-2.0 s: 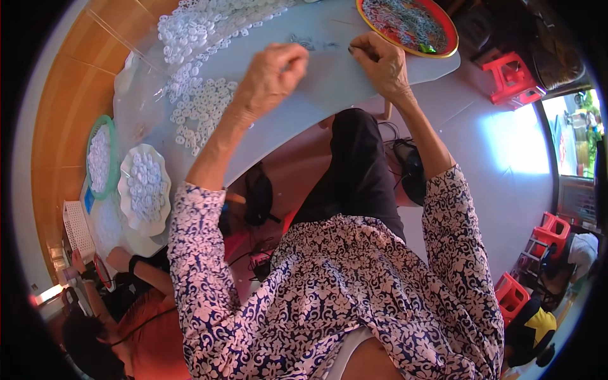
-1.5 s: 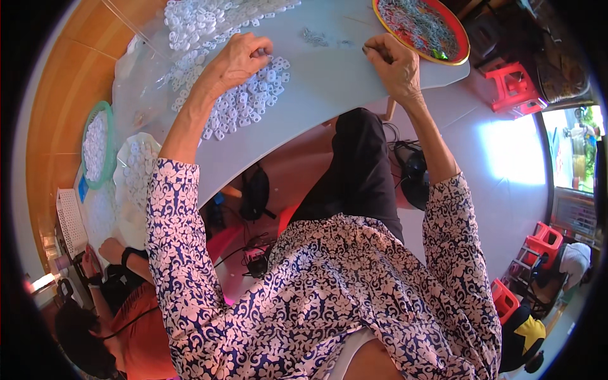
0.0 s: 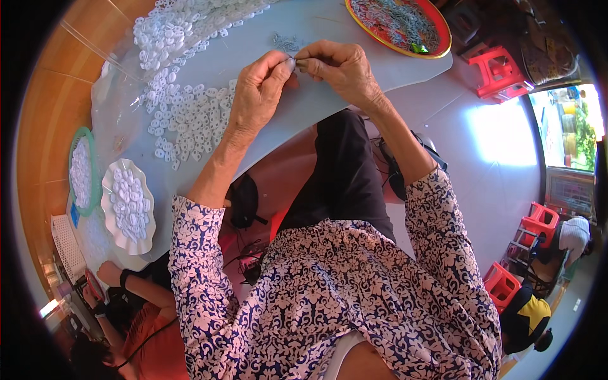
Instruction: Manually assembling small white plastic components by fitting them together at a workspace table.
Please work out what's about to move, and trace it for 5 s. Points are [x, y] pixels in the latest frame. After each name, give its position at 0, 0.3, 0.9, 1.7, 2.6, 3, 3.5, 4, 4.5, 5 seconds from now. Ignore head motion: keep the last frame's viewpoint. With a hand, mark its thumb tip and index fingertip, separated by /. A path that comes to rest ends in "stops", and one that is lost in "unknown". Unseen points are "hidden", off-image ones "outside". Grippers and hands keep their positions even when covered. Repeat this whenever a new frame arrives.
right hand: [303, 63]/[298, 59] [302, 54]/[297, 53] [301, 55]/[294, 45] [297, 52]/[297, 56] [296, 53]/[301, 58] [297, 54]/[296, 55] [292, 48]/[297, 57] [299, 45]/[296, 56] [296, 51]/[298, 58] [295, 52]/[294, 53]

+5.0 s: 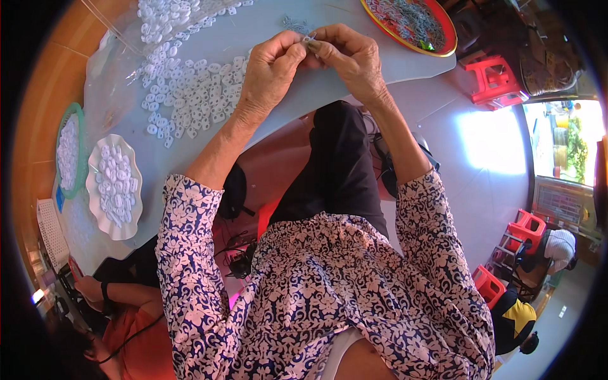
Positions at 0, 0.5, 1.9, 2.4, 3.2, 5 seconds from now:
small white plastic piece: [307, 42] [313, 43] [290, 38] [300, 36] [307, 34] [310, 29]
left hand: [303, 47]/[311, 49] [303, 46]/[307, 48] [285, 37]/[292, 33] [294, 32]/[300, 29] [304, 32]/[306, 23] [305, 27]/[298, 39]
right hand: [314, 41]/[312, 41] [322, 35]/[318, 36] [309, 50]/[307, 37] [318, 51]/[309, 29] [316, 45]/[313, 27] [314, 43]/[314, 20]

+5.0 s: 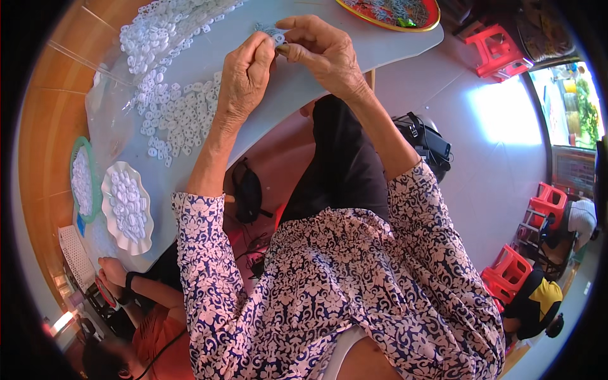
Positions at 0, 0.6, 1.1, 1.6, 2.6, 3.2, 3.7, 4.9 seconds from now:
right hand: [285, 52]/[281, 29] [287, 48]/[281, 29] [288, 48]/[280, 29] [290, 46]/[280, 27] [286, 45]/[280, 28] [283, 47]/[277, 30] [277, 54]/[270, 32] [278, 58]/[284, 46]

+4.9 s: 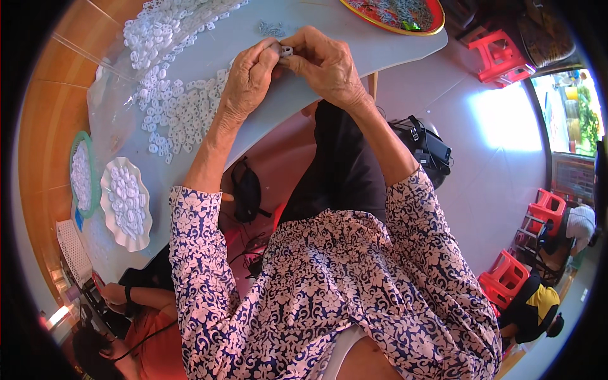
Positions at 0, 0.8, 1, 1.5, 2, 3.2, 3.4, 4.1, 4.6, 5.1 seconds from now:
small white plastic piece: [286, 51] [287, 56] [285, 54] [287, 50] [296, 56] [179, 84] hidden hidden hidden hidden
left hand: [274, 44]/[275, 55] [278, 50]/[280, 67] [275, 49]/[278, 66] [284, 55]/[285, 56] [287, 68]/[284, 73] [320, 86]/[324, 80] [321, 87]/[324, 81] [268, 49]/[285, 62] [276, 54]/[289, 57] [283, 58]/[291, 66]
right hand: [283, 61]/[290, 48] [292, 50]/[285, 50] [293, 51]/[284, 49] [292, 55]/[290, 52] [296, 56]/[296, 61] [182, 82]/[174, 82] [193, 85]/[188, 85] [284, 43]/[278, 43] [294, 51]/[291, 48] [294, 51]/[293, 51]

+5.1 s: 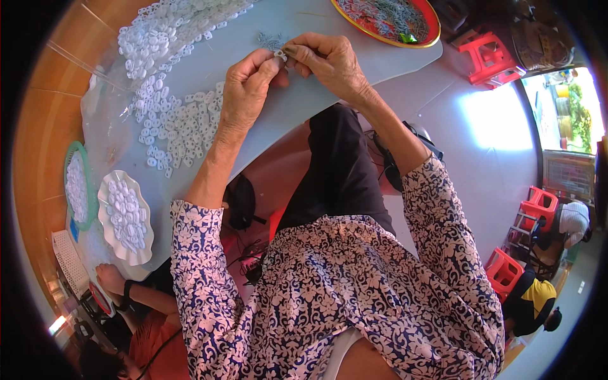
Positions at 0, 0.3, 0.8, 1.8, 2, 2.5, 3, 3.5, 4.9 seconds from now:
small white plastic piece: [280, 55] [280, 63] [282, 67] [278, 64] [282, 66] [283, 68] [284, 70] [287, 71] [289, 66]
left hand: [277, 59]/[284, 68] [280, 63]/[284, 75] [279, 66]/[279, 83] [274, 62]/[279, 78] [275, 64]/[279, 79] [278, 67]/[280, 80] [278, 68]/[283, 82] [281, 71]/[279, 85] [288, 70]/[286, 78]
right hand: [287, 52]/[285, 53] [288, 56]/[285, 57] [300, 25]/[295, 21] [295, 59]/[291, 60] [295, 58]/[287, 49] [293, 60]/[288, 49] [293, 63]/[288, 52] [297, 64]/[290, 53] [291, 56]/[296, 60]

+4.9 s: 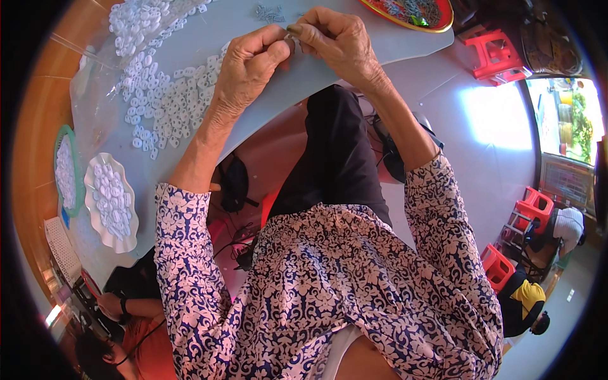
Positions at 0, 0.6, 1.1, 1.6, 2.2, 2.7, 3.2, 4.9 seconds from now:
left hand: [289, 44]/[287, 53] [282, 39]/[286, 51] [279, 35]/[286, 44] [204, 30]/[206, 31] [205, 57]/[205, 50] [197, 108]/[198, 113] [195, 53]/[196, 54] [276, 32]/[278, 34]
right hand: [293, 29]/[299, 35] [297, 25]/[297, 28] [294, 30]/[292, 29] [302, 26]/[297, 26] [297, 31]/[294, 28] [296, 29]/[294, 26] [292, 30]/[291, 27] [294, 21]/[286, 21]

